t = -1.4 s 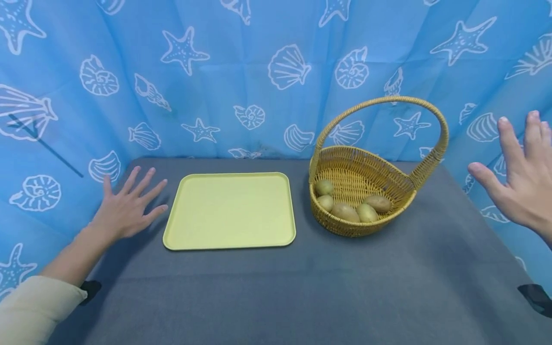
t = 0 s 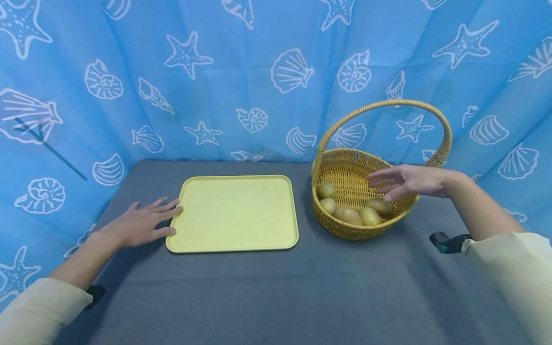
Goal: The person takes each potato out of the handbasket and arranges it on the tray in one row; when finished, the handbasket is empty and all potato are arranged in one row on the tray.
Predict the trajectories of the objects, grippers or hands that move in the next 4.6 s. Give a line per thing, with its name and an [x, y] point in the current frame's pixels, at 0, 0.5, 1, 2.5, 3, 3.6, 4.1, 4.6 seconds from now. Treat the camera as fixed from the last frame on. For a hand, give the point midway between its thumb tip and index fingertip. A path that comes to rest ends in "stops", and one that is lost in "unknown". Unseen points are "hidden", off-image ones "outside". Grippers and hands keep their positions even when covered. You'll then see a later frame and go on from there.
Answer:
brown oblong potato: [380, 207] [380, 207] [380, 207] [365, 194] [320, 197] [233, 222] [199, 236] [185, 240]
right hand: [381, 188] [383, 196] [380, 202] [369, 188] [324, 189] [238, 219] [200, 233] [186, 236]

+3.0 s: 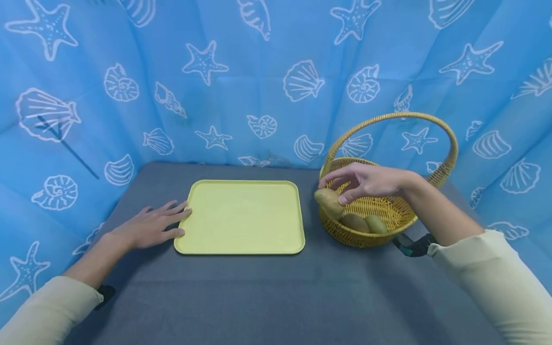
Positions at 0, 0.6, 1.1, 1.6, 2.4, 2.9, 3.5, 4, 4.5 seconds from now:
brown oblong potato: [329, 202] [244, 225] [208, 237] [194, 241] stops
right hand: [333, 195] [249, 221] [210, 234] [196, 237] [281, 229] [357, 215] [381, 212] [375, 220] [375, 221]

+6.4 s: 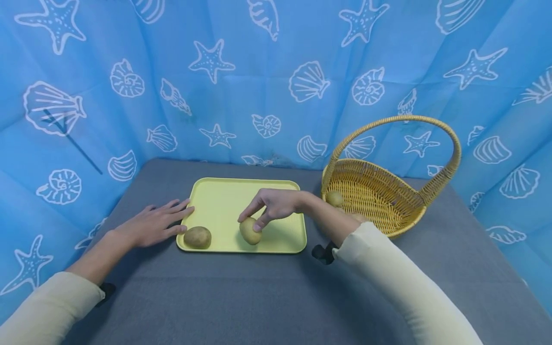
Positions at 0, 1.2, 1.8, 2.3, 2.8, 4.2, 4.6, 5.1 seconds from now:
pale round potato: [251, 231] [222, 236] stops
right hand: [251, 227] [231, 226] [306, 209] [353, 200] [370, 209] [359, 220] [360, 219] [362, 202]

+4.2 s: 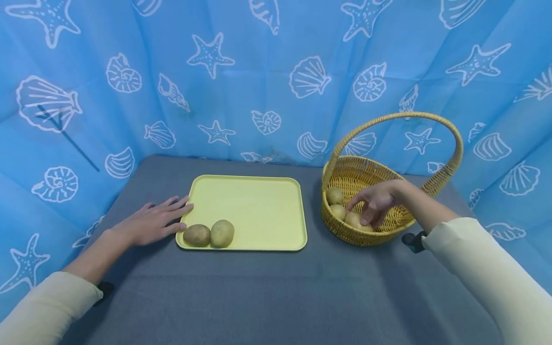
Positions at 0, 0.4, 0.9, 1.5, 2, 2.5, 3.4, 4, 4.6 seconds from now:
large tan potato: [359, 221] [361, 222] [364, 208] [332, 205] [288, 220] [257, 230] [246, 232] stops
right hand: [360, 218] [361, 217] [363, 199] [332, 197] [290, 213] [260, 223] [257, 219] [315, 200] [352, 201]

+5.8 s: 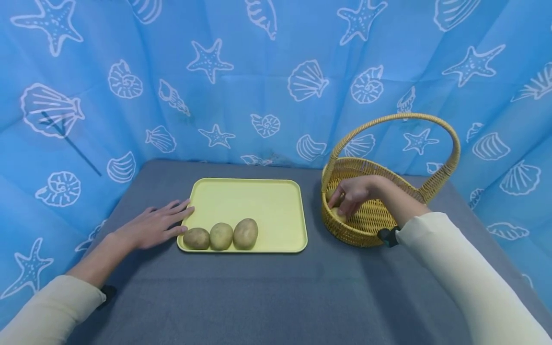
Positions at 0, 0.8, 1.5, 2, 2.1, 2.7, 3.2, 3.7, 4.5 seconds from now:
small yellow potato: [338, 215] [342, 210] [314, 220] [281, 232] [276, 235] [266, 239] stops
right hand: [340, 212] [345, 206] [316, 217] [284, 230] [279, 233] [269, 236] [284, 223] [328, 208] [348, 187]

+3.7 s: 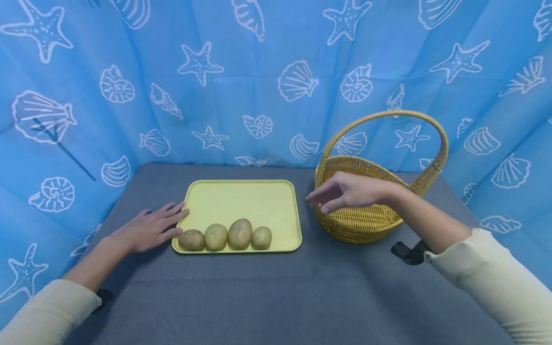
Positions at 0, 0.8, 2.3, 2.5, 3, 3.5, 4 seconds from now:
small greenish-yellow potato: [326, 196] [326, 196] [327, 196] [327, 195] [328, 195] [329, 195] [296, 219]
right hand: [319, 206] [340, 185] [332, 193] [331, 193] [332, 193] [331, 194] [300, 219]

